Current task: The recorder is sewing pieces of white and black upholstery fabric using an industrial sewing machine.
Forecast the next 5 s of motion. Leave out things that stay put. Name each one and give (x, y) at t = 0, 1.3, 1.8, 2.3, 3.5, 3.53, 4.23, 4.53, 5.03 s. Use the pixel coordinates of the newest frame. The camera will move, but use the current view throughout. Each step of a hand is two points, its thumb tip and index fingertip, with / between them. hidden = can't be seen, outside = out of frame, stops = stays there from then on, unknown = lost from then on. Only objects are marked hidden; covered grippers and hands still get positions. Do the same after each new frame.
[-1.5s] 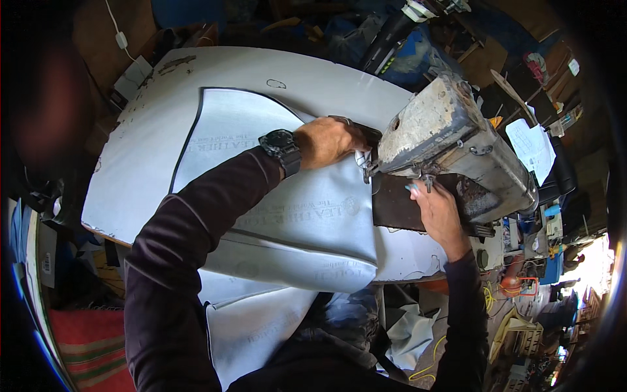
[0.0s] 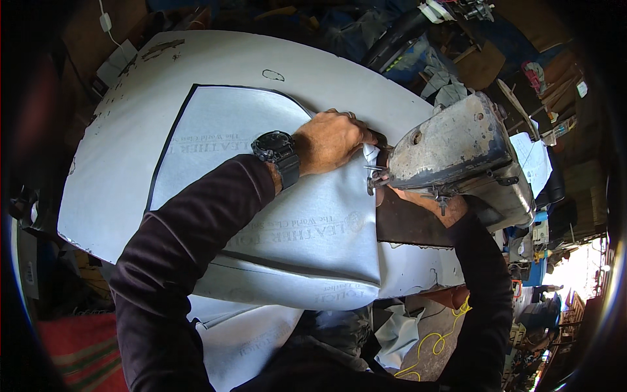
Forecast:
white and black upholstery fabric: (299, 230) (282, 291) (350, 324) (324, 286) (281, 243) (283, 241) (272, 221) (240, 213) (304, 268)
left hand: (358, 147)/(368, 141) (329, 275)/(355, 269) (328, 390)/(323, 391) (297, 339)/(328, 343) (228, 156)/(233, 114) (229, 153)/(235, 112) (246, 111)/(255, 81) (245, 99)/(252, 79) (295, 345)/(315, 339)
right hand: (394, 178)/(397, 163) (286, 309)/(301, 300) (378, 305)/(388, 302) (363, 283)/(370, 276) (369, 264)/(368, 255) (369, 262)/(368, 252) (362, 230)/(364, 220) (361, 326)/(369, 325) outside/(306, 377)

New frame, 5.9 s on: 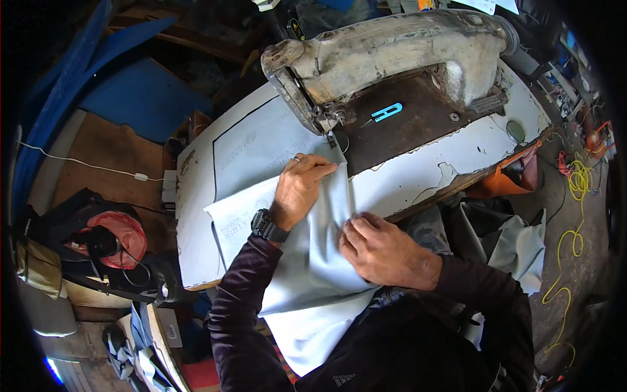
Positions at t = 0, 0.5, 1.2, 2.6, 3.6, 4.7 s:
white and black upholstery fabric: (304, 235) (299, 220) (293, 208) (309, 227) (305, 204) (293, 212)
left hand: (320, 173)/(329, 163) (316, 181)/(338, 169) (314, 168)/(333, 159) (323, 166)/(329, 149) (311, 138)/(321, 129) (241, 226)/(226, 210)
right hand: (352, 255)/(348, 236) (338, 259)/(335, 237) (330, 247)/(326, 227) (386, 217)/(373, 201) (367, 190)/(355, 176) (347, 266)/(339, 246)

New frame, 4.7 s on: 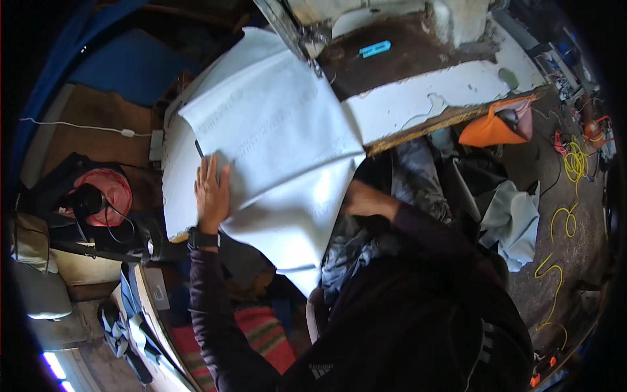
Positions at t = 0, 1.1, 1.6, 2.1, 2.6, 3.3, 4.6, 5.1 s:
white and black upholstery fabric: (279, 152) (286, 129) (275, 132) (277, 133) (274, 146) (262, 128) (289, 122) (285, 110)
left hand: (226, 167)/(212, 153) (309, 228)/(303, 236) (322, 164)/(324, 151) (321, 173)/(332, 162) (328, 241)/(341, 229) (318, 171)/(332, 156) (309, 56)/(308, 44) (306, 43)/(304, 37)
right hand: (336, 210)/(328, 189) (318, 297)/(317, 287) (338, 171)/(330, 163) (349, 170)/(353, 170) (330, 293)/(335, 291) (362, 165)/(352, 154) (364, 143)/(354, 134) (357, 117)/(346, 109)

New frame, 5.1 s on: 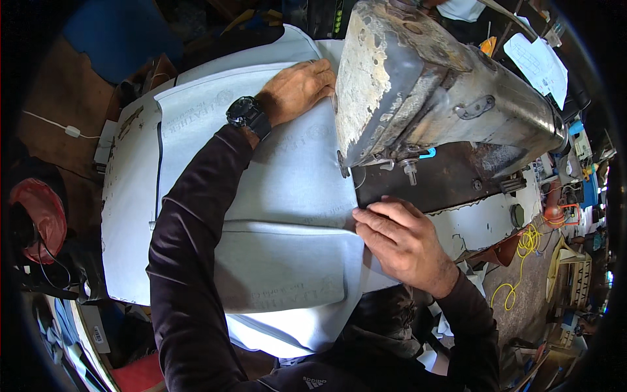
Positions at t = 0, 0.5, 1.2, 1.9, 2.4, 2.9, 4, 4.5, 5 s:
white and black upholstery fabric: (279, 191) (269, 183) (259, 234) (295, 303) (276, 317) (281, 323) (274, 282) (243, 235) (241, 207)
left hand: (331, 95)/(330, 85) (328, 77)/(327, 70) (229, 277)/(228, 266) (264, 370)/(274, 375) (308, 370)/(320, 372) (317, 379)/(334, 380) (326, 380)/(339, 384) (317, 204)/(338, 191) (307, 208)/(341, 204)
right hand: (371, 238)/(363, 226) (370, 221)/(361, 204) (322, 325)/(326, 308) (314, 381)/(326, 376) (344, 371)/(346, 363) (347, 370)/(355, 375) (369, 290)/(367, 273) (346, 305)/(342, 288) (329, 311)/(327, 287)

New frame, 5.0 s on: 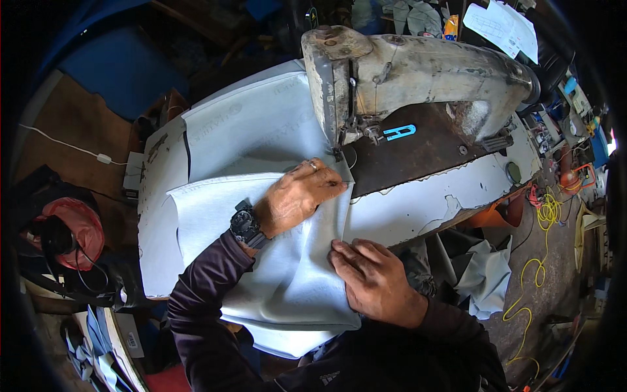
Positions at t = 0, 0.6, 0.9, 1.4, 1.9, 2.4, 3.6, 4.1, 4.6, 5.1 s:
white and black upholstery fabric: (260, 196) (261, 181) (262, 174) (265, 183) (269, 196) (267, 201) (290, 201) (285, 229) (308, 268) (279, 289)
left hand: (315, 194)/(341, 185) (311, 186)/(338, 181) (308, 180)/(333, 175) (306, 174)/(329, 164) (318, 176)/(332, 159) (322, 175)/(329, 157) (297, 121)/(309, 113) (306, 243)/(313, 231) (328, 314)/(342, 305) (285, 289)/(272, 301)
right hand: (342, 277)/(336, 253) (337, 269)/(324, 247) (327, 267)/(319, 239) (327, 255)/(322, 229) (376, 237)/(366, 221) (386, 221)/(375, 209) (354, 189)/(345, 178) (338, 297)/(335, 285) (338, 362)/(353, 359) (318, 298)/(308, 283)

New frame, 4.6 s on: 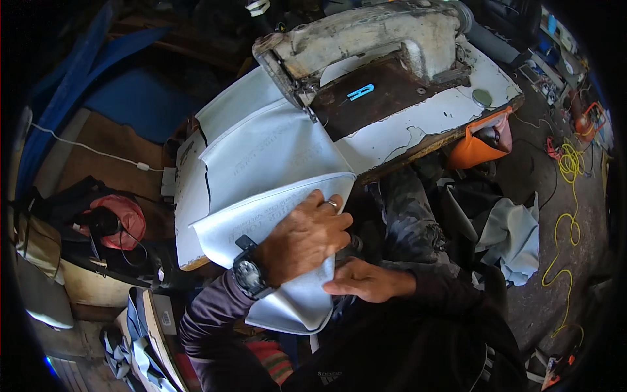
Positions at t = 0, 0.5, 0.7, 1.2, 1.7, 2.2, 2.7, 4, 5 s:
white and black upholstery fabric: (274, 176) (265, 208) (271, 201) (290, 212) (303, 200) (293, 193) (280, 193) (279, 173) (265, 157)
left hand: (319, 244)/(331, 237) (271, 210)/(260, 218) (274, 210)/(262, 217) (332, 234)/(361, 232) (344, 263)/(350, 265) (353, 278)/(360, 278) (346, 268)/(343, 268) (235, 192)/(214, 183) unknown
right hand: (328, 289)/(350, 295) (318, 242)/(303, 223) (312, 243)/(294, 235) (372, 353)/(375, 342) (364, 365)/(369, 355) (306, 260)/(299, 260) (321, 284)/(318, 278) (365, 192)/(355, 181) (358, 181)/(349, 172)

